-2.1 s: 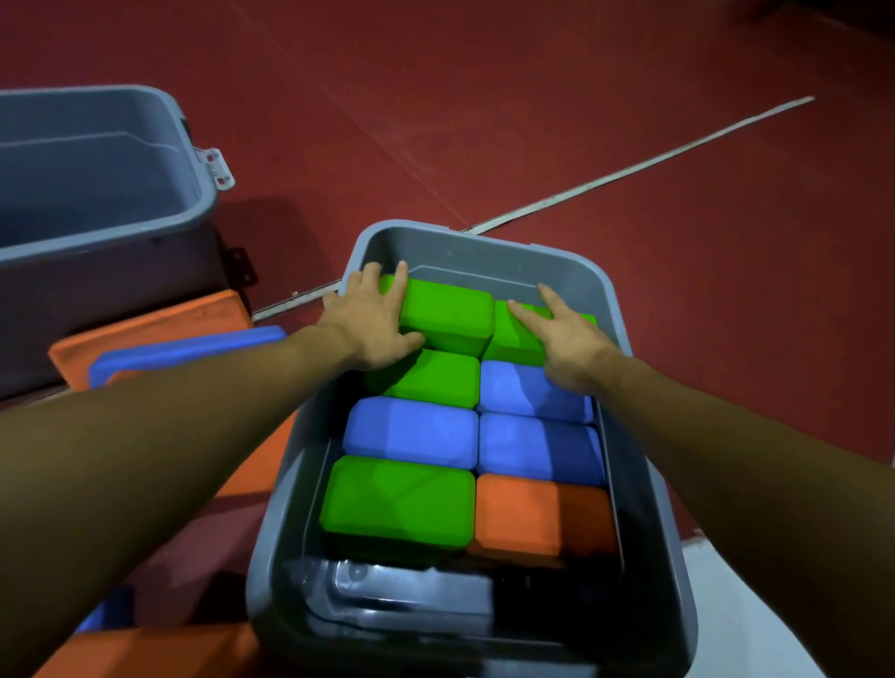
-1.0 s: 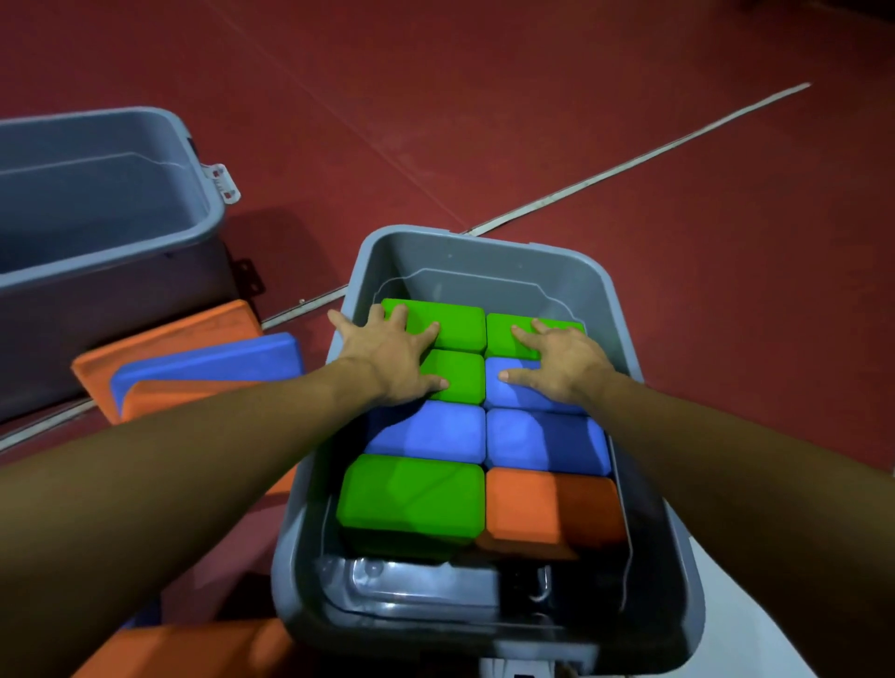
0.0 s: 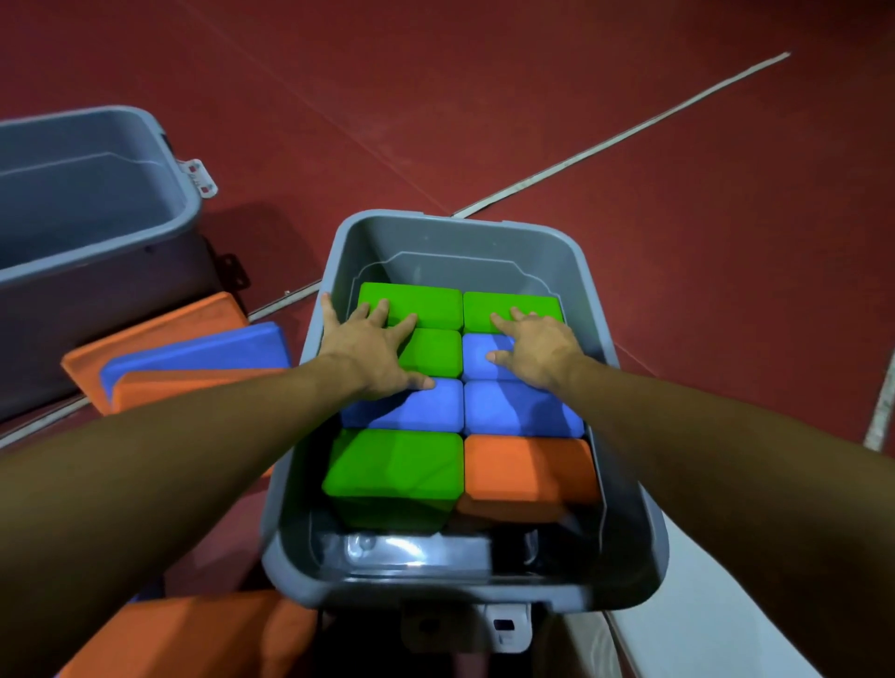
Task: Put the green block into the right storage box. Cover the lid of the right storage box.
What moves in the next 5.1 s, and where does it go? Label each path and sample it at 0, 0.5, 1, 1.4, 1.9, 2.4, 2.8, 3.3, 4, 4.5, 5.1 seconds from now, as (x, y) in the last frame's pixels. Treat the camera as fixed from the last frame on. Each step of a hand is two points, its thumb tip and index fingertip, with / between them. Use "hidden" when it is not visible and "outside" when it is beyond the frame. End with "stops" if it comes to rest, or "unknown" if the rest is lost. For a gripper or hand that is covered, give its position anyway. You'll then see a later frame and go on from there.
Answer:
white box lid: (713, 622) (713, 622) (713, 622) (713, 622) (713, 622) (747, 648) (751, 651) (796, 610) (808, 218) (451, 83) (451, 353)
left hand: (436, 378)/(414, 308) (438, 376)/(422, 298) (591, 324)/(533, 145) outside outside outside outside outside outside (369, 262)/(375, 163) (355, 493)/(364, 436)
right hand: (488, 353)/(493, 309) (482, 342)/(489, 293) (628, 287)/(670, 150) outside outside outside outside outside outside (666, 324)/(670, 200) (478, 571)/(487, 497)

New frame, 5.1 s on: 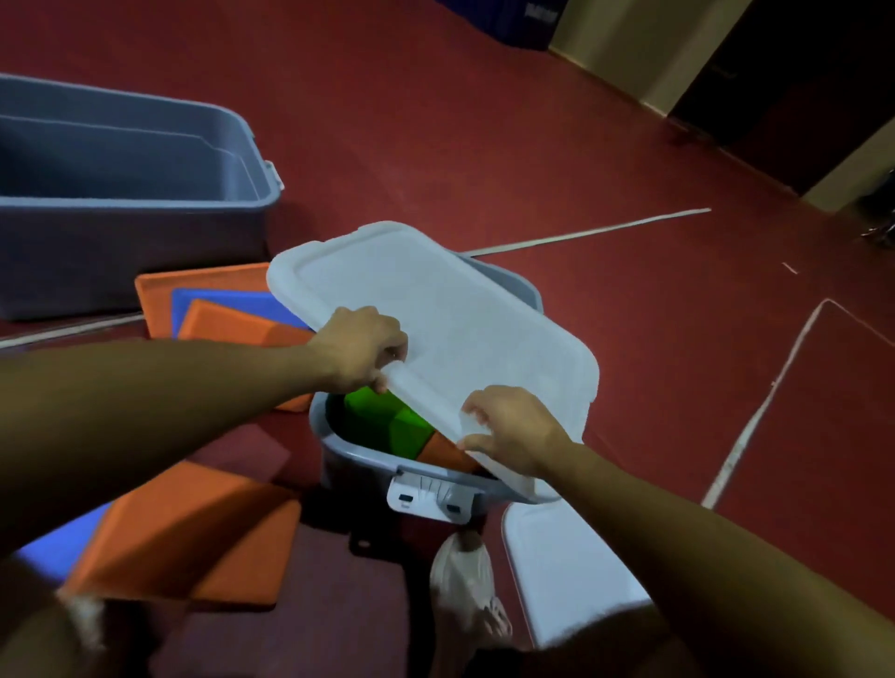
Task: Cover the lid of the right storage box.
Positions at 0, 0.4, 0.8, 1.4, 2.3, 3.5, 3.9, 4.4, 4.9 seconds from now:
white box lid: (441, 343) (441, 350) (441, 346) (453, 343) (456, 354) (455, 352) (436, 362) stops
left hand: (387, 388)/(398, 357) (381, 381)/(360, 362) (383, 400)/(362, 362) (369, 385)/(366, 348) (365, 463)/(363, 367) (364, 463)/(365, 366) (405, 375)/(396, 310) (419, 291)/(402, 251) (419, 294)/(400, 255)
right hand: (456, 441)/(466, 408) (442, 451)/(474, 457) (450, 499)/(428, 441) (444, 469)/(434, 431) (450, 534)/(422, 448) (447, 456)/(448, 456) (441, 386)/(456, 363) (436, 264)/(457, 245) (438, 274)/(453, 237)

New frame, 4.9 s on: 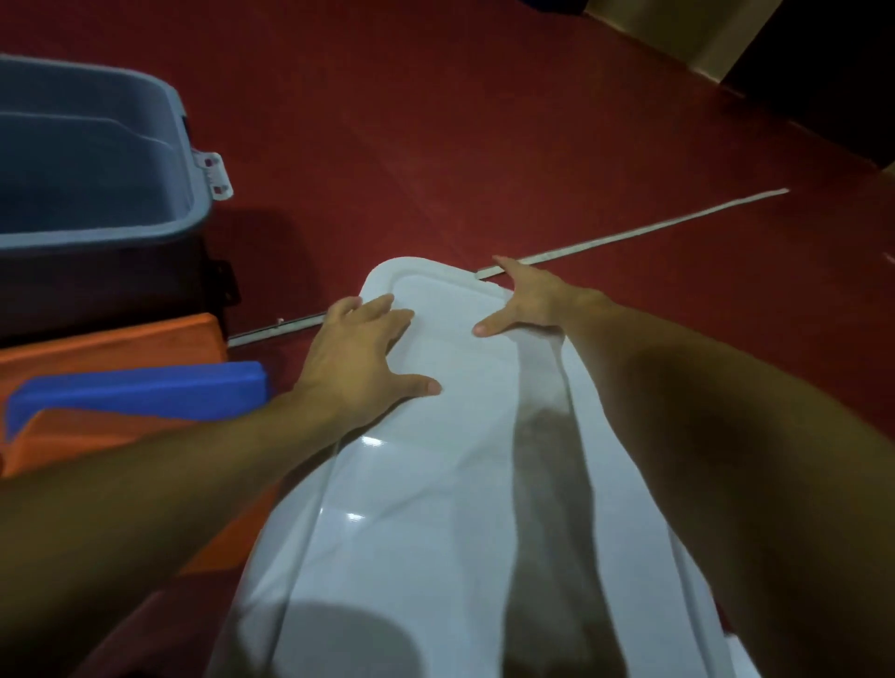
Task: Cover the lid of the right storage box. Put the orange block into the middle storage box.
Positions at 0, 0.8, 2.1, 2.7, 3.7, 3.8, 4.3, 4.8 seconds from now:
white box lid: (461, 468) (461, 468) (523, 399) (542, 393) (587, 364) (589, 363) (602, 350) (602, 350)
gray storage box: hidden hidden (499, 484) (514, 474) (530, 441) (533, 436) (545, 406) (545, 406)
gray storage box: (84, 203) (84, 203) (84, 203) (84, 203) (84, 203) (84, 203) (84, 203) outside
orange foam block: (112, 352) (112, 352) (112, 352) (112, 352) (112, 352) (112, 352) (112, 352) (86, 364)
left hand: (441, 385)/(408, 307) (438, 389)/(400, 305) (457, 479)/(393, 369) (459, 574)/(416, 470) (476, 523)/(448, 410) (418, 505)/(394, 383) (21, 316)/outside outside
right hand: (472, 334)/(494, 263) (472, 330)/(512, 266) (471, 462)/(486, 349) (437, 446)/(479, 364) (486, 441)/(495, 331) (438, 441)/(447, 323) (132, 448)/(141, 321) (62, 410)/(148, 319)

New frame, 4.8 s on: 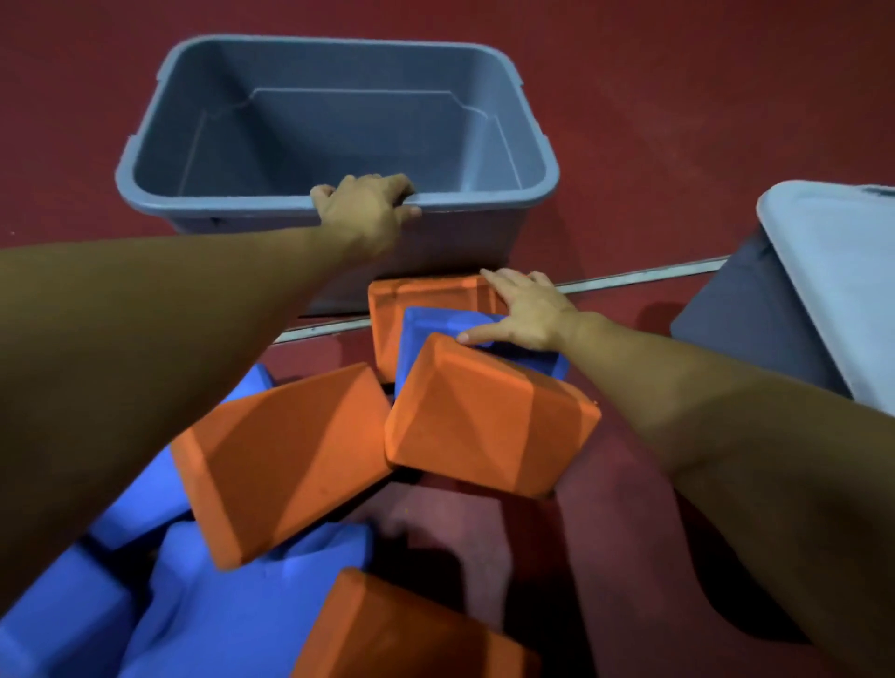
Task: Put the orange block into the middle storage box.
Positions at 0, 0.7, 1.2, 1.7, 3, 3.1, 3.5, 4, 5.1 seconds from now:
gray storage box: (340, 161) (404, 214) (427, 248) (436, 241) (461, 292) (463, 288) (457, 278) (518, 304) (582, 351)
orange foam block: (434, 302) (533, 427) (597, 555) (628, 549) (776, 582) (807, 548) outside outside (479, 418)
left hand: (416, 204)/(407, 195) (441, 286)/(443, 271) (454, 362)/(416, 352) (633, 433)/(615, 389) (554, 501)/(571, 433) (547, 497)/(568, 430) (475, 457)/(522, 410) (455, 491)/(514, 443) (180, 600)/(287, 487)
right hand: (456, 336)/(485, 271) (582, 541)/(595, 439) outside/(660, 594) (703, 656)/(710, 586) (772, 612)/(761, 461) (815, 575)/(821, 432) outside outside (497, 481)/(466, 355)

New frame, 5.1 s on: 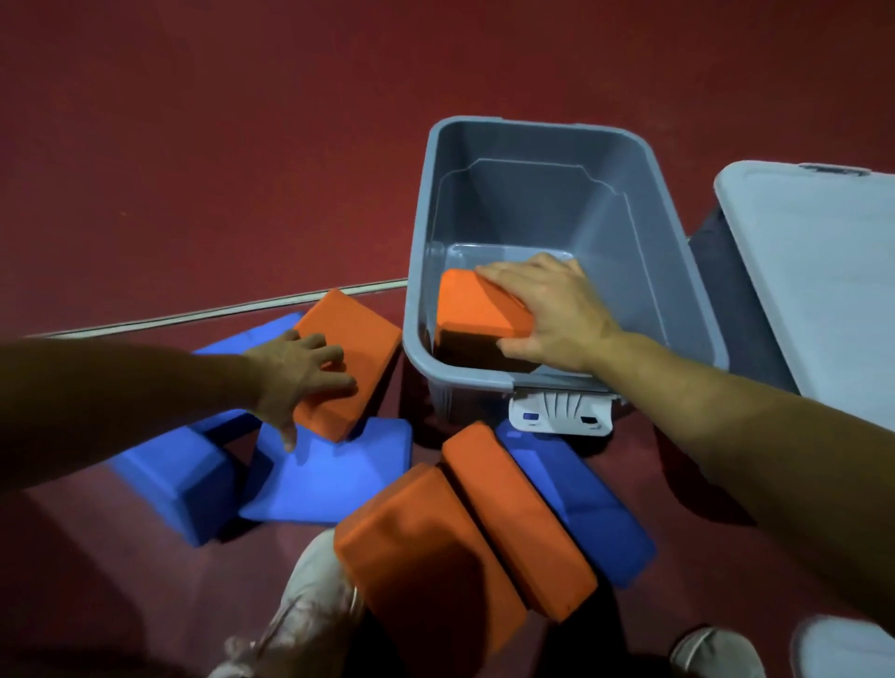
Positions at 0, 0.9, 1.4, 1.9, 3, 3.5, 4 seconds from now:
orange foam block: (489, 316) (490, 319) (522, 276) (627, 258) (585, 336) stops
orange foam block: (338, 361) (343, 311) (381, 160) (585, 150) (505, 329) stops
left hand: (288, 443)/(353, 381) (318, 337)/(347, 283) (363, 219)/(380, 128) (573, 203)/(587, 72) (493, 334)/(518, 286) (495, 336)/(518, 279) (495, 332)/(516, 272)
right hand: (500, 346)/(481, 271) (497, 345)/(488, 273) (531, 308)/(542, 222) (665, 287)/(693, 198) (608, 345)/(587, 285) stops

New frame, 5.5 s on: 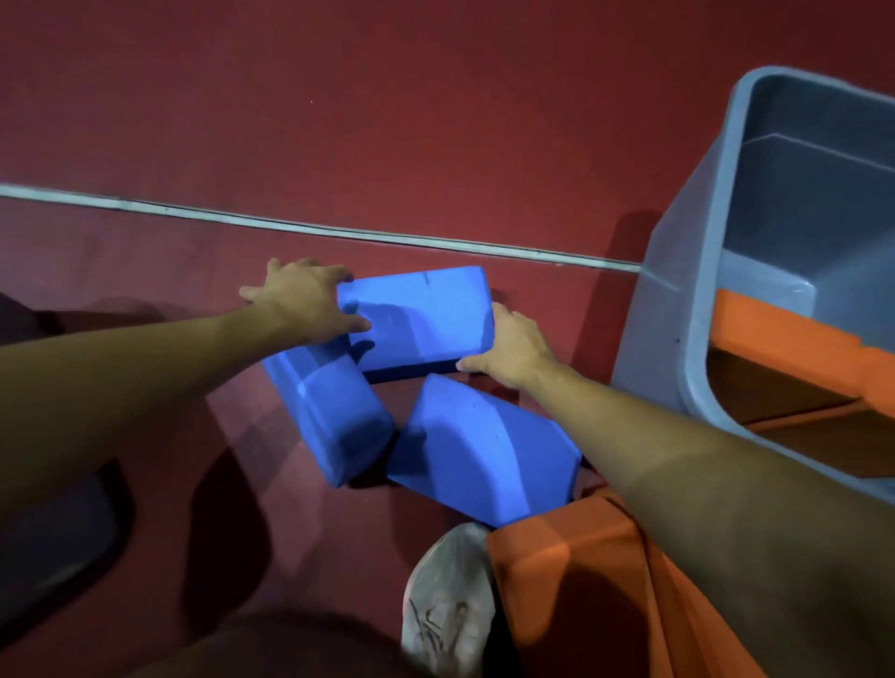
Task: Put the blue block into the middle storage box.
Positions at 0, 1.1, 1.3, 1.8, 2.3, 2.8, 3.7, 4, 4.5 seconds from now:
blue foam block: (327, 403) (312, 383) (360, 299) (436, 293) (508, 117) outside (854, 267) (824, 278) (807, 288)
blue foam block: (415, 320) (430, 284) (499, 224) (535, 275) (654, 98) hidden outside outside outside
left hand: (370, 321)/(347, 280) (349, 317)/(321, 274) (393, 283)/(378, 216) (444, 294)/(416, 225) (483, 139)/(487, 34) outside (828, 290)/(870, 198) (799, 306)/(837, 223) (775, 299)/(833, 248)
right hand: (456, 367)/(483, 321) (472, 298)/(497, 263) (523, 266)/(549, 213) (532, 289)/(561, 238) (621, 162)/(697, 87) outside outside outside outside

